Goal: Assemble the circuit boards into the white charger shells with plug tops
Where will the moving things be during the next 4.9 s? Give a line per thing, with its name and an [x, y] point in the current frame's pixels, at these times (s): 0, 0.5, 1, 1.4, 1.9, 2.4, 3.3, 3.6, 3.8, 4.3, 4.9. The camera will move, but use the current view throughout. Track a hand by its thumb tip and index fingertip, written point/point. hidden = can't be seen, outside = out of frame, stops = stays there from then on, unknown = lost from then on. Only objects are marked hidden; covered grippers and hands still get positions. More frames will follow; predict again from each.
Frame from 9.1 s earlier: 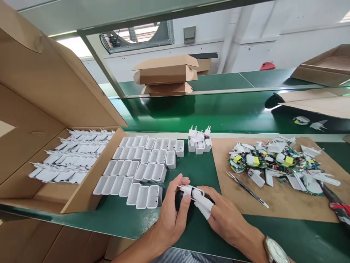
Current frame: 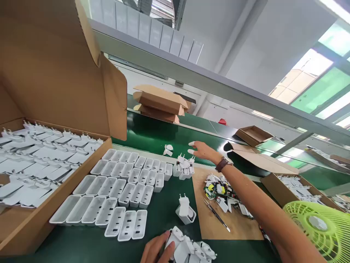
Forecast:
white charger with circuit board and plug top: [186, 211] [186, 211] [186, 211] [186, 211] [186, 211] [186, 211] [186, 211] [186, 211] [186, 211] [185, 214] outside
row of four white chargers: hidden [175, 233] [187, 252] [186, 258] [191, 260] [193, 262] [192, 260] [192, 261] [194, 262] outside [189, 257]
circuit board with white plug top: [168, 150] [165, 145] [229, 178] hidden hidden hidden hidden hidden hidden hidden hidden
right hand: [188, 151]/[187, 147] [159, 143]/[161, 140] [235, 183]/[227, 175] outside/[203, 235] [202, 249]/[195, 232] [200, 244]/[196, 237] [200, 252]/[193, 219] [202, 245]/[194, 217] [217, 241]/[203, 212] [190, 222]/[175, 191] outside/[218, 235]

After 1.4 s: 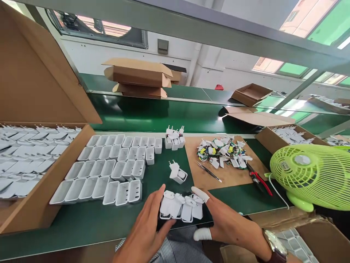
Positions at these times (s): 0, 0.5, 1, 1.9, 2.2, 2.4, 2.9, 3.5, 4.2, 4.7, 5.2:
white charger with circuit board and plug top: [178, 173] [178, 173] [178, 173] [178, 173] [178, 173] [178, 173] [175, 176] [210, 208] [225, 190] [173, 108] [160, 107]
row of four white chargers: [181, 207] [184, 207] [185, 208] [184, 207] [183, 208] [184, 208] [183, 209] [182, 206] [183, 177] [157, 109] [151, 110]
left hand: [165, 213]/[162, 184] [176, 207]/[178, 187] [168, 216]/[173, 180] [176, 200]/[176, 191] [176, 197]/[176, 195] [177, 202]/[174, 191] [175, 218]/[156, 176] [171, 219]/[163, 184] [161, 186]/[161, 160] [150, 117]/[149, 112] [148, 114]/[146, 114]
right hand: [198, 238]/[191, 188] [189, 198]/[185, 188] [187, 195]/[185, 191] [188, 201]/[184, 179] [190, 195]/[186, 177] [202, 190]/[192, 172] [182, 181]/[165, 160] [211, 221]/[208, 186] [204, 185]/[204, 162] [167, 114]/[169, 113] [159, 112]/[159, 112]

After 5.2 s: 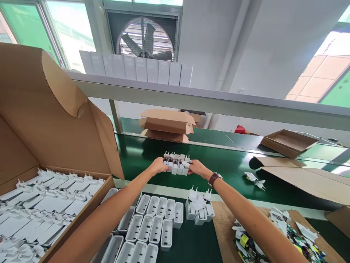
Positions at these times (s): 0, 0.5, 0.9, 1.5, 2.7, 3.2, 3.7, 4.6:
white charger with circuit board and plug top: [186, 167] [184, 196] stops
row of four white chargers: [174, 164] [126, 168] stops
white charger shell: [150, 254] [150, 254] [150, 254] [150, 254] outside outside outside outside
left hand: [170, 163]/[168, 162] [173, 162]/[164, 148] [199, 243]/[196, 187] [204, 231]/[196, 179] outside outside outside outside
right hand: [181, 163]/[182, 162] [201, 153]/[200, 156] [216, 218]/[210, 185] [204, 219]/[203, 197] outside/[276, 242] unknown

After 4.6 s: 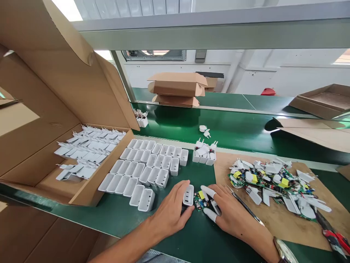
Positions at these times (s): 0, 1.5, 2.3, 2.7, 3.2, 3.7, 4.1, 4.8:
white charger shell: [188, 195] [184, 196] [184, 196] [192, 198] [191, 205] [193, 206] [192, 205] [192, 203]
circuit board with yellow transformer and plug top: [203, 199] [192, 189] [198, 191] [209, 199] [202, 212] [198, 208] [197, 207] [197, 203]
circuit board with white plug top: [205, 131] [257, 148] hidden hidden hidden hidden hidden hidden
left hand: [189, 206]/[189, 183] [260, 143]/[249, 146] [186, 210]/[190, 181] [192, 212]/[189, 179] [187, 212]/[191, 187] [188, 211]/[191, 187] stops
right hand: [213, 206]/[201, 195] [200, 210]/[200, 199] [208, 200]/[200, 186] [223, 205]/[221, 187] [215, 221]/[206, 204] [212, 218]/[200, 197] [213, 215]/[197, 195] [217, 216]/[197, 191]

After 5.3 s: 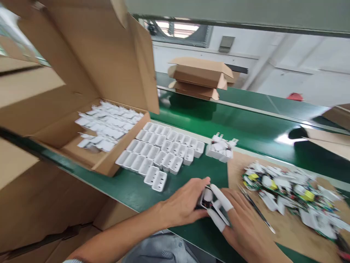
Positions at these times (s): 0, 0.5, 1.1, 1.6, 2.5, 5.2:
white charger shell: [206, 197] [197, 191] [194, 192] [200, 190] [201, 191] [204, 193]
circuit board with yellow transformer and plug top: [209, 197] [202, 186] [195, 188] [198, 187] [200, 186] [215, 187]
left hand: [207, 212]/[211, 179] [205, 199]/[199, 169] [200, 189]/[201, 178] [201, 192]/[199, 173] [200, 191]/[198, 179] [210, 209]/[203, 172]
right hand: [227, 211]/[210, 187] [214, 202]/[205, 191] [213, 201]/[204, 189] [215, 205]/[204, 197] [212, 200]/[207, 190] [203, 200]/[207, 183]

